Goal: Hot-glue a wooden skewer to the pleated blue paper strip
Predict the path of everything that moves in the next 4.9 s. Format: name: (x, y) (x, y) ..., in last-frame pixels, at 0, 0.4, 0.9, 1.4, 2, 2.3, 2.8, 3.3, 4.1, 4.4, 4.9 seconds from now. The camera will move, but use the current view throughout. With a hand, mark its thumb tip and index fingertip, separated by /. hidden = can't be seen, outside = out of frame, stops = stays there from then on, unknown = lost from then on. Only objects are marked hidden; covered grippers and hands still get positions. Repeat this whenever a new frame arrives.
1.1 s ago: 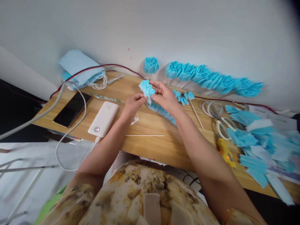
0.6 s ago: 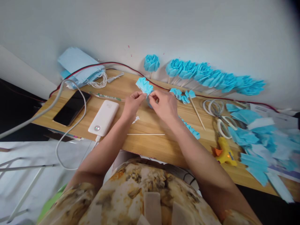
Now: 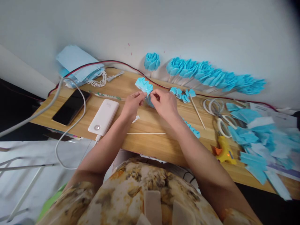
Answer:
pleated blue paper strip: (150, 102) (151, 102) (151, 103) (155, 105) (157, 107) (159, 107) (159, 107) (157, 106) (154, 107) (156, 108) (156, 109)
right hand: (151, 95)/(150, 98) (152, 95)/(150, 99) (152, 96)/(149, 99) (155, 94)/(152, 94) (149, 94)/(145, 81) (149, 90)/(147, 77) (149, 93)/(147, 79) (153, 90)/(150, 89) (152, 94)/(149, 96) stops

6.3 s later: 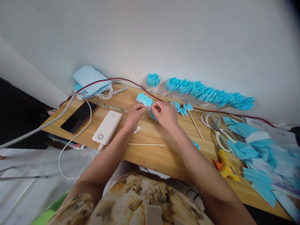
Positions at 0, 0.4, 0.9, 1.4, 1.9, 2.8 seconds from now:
pleated blue paper strip: (154, 116) (153, 116) (153, 116) (154, 116) (158, 119) (169, 129)
white tape backing piece: hidden hidden hidden (150, 108) (157, 110) hidden
left hand: (150, 106)/(144, 111) (150, 108)/(146, 111) (149, 107)/(145, 111) (150, 106)/(145, 111) (147, 106)/(143, 111) (168, 125)/(168, 127)
right hand: (153, 107)/(152, 110) (152, 109)/(150, 111) (151, 108)/(152, 111) (153, 107)/(153, 111) (160, 111)/(159, 113) (172, 127)/(170, 129)

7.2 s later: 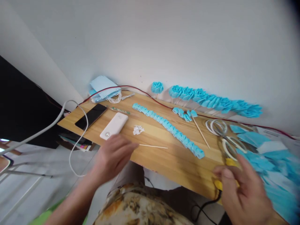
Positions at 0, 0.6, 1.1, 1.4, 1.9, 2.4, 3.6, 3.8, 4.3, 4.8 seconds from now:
pleated blue paper strip: (169, 126) (169, 126) (169, 126) (171, 129) (179, 131) (173, 124) (177, 127) stops
clear green-printed wrapper: (120, 111) (120, 111) (120, 111) (120, 111) (120, 111) (120, 111) (120, 111) (131, 114) (141, 127) (139, 121)
left hand: (128, 147)/(136, 142) (126, 114)/(126, 114) (138, 113)/(143, 107) (148, 117)/(155, 111) (162, 119)/(166, 115) (139, 111)/(141, 104) (134, 127)/(140, 125) (135, 123)/(138, 123) (142, 118)/(148, 114) (117, 133)/(115, 116)

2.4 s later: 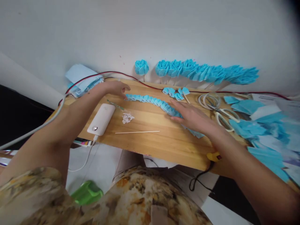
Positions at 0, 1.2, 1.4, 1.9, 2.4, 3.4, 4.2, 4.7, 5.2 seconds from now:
clear green-printed wrapper: (117, 106) (117, 106) (110, 102) (126, 114) (126, 108) (127, 111) (131, 112) stops
left hand: (126, 98)/(129, 90) (122, 115)/(129, 113) (123, 111)/(128, 111) (128, 105)/(135, 100) (106, 125)/(100, 107) (117, 115)/(123, 112) (126, 112)/(129, 113) (126, 109)/(128, 104) (125, 109)/(129, 106)
right hand: (172, 116)/(169, 101) (183, 142)/(175, 125) (168, 146)/(158, 132) (167, 148)/(157, 135) (136, 123)/(132, 112) (132, 112)/(127, 107) (196, 146)/(188, 133) (216, 151)/(208, 137) (215, 152)/(207, 138)

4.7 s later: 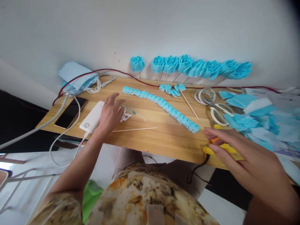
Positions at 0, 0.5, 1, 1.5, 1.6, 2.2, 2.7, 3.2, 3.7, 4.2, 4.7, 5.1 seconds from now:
left hand: (122, 107)/(125, 102) (122, 107)/(126, 103) (120, 113)/(125, 111) (132, 122)/(132, 127) (144, 132)/(143, 137) (174, 146)/(175, 145) (182, 135)/(188, 129) (181, 133)/(182, 132) (177, 132)/(180, 130) (177, 133)/(178, 133) (155, 134)/(157, 134) (129, 95)/(130, 95)
right hand: (211, 143)/(203, 131) (210, 145)/(202, 131) (201, 148)/(194, 136) (173, 153)/(170, 157) (165, 155)/(163, 161) (222, 129)/(214, 124) (199, 123)/(196, 125) (201, 120)/(192, 120) (198, 125)/(189, 127) (221, 126)/(208, 123) (207, 124)/(197, 122) (188, 116)/(185, 117)

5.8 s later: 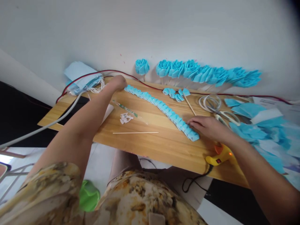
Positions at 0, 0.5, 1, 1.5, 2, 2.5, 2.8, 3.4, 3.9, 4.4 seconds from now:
pleated blue paper strip: (162, 107) (155, 103) stops
bare wooden skewer: (135, 133) (135, 133) (137, 133) (160, 134) (162, 136) (160, 137) (160, 138) (160, 139) stops
left hand: (125, 87)/(124, 88) (125, 77)/(128, 76) (131, 132)/(130, 133) (150, 135)/(151, 135) (156, 137)/(158, 137) (152, 142)/(157, 140) (151, 142)/(156, 139) (152, 144)/(156, 140) stops
right hand: (188, 122)/(185, 125) (205, 120)/(195, 111) (207, 148)/(198, 138) (201, 135)/(190, 128) (198, 134)/(186, 125) (190, 127)/(184, 128) (185, 127)/(183, 129) (184, 132)/(183, 127) stops

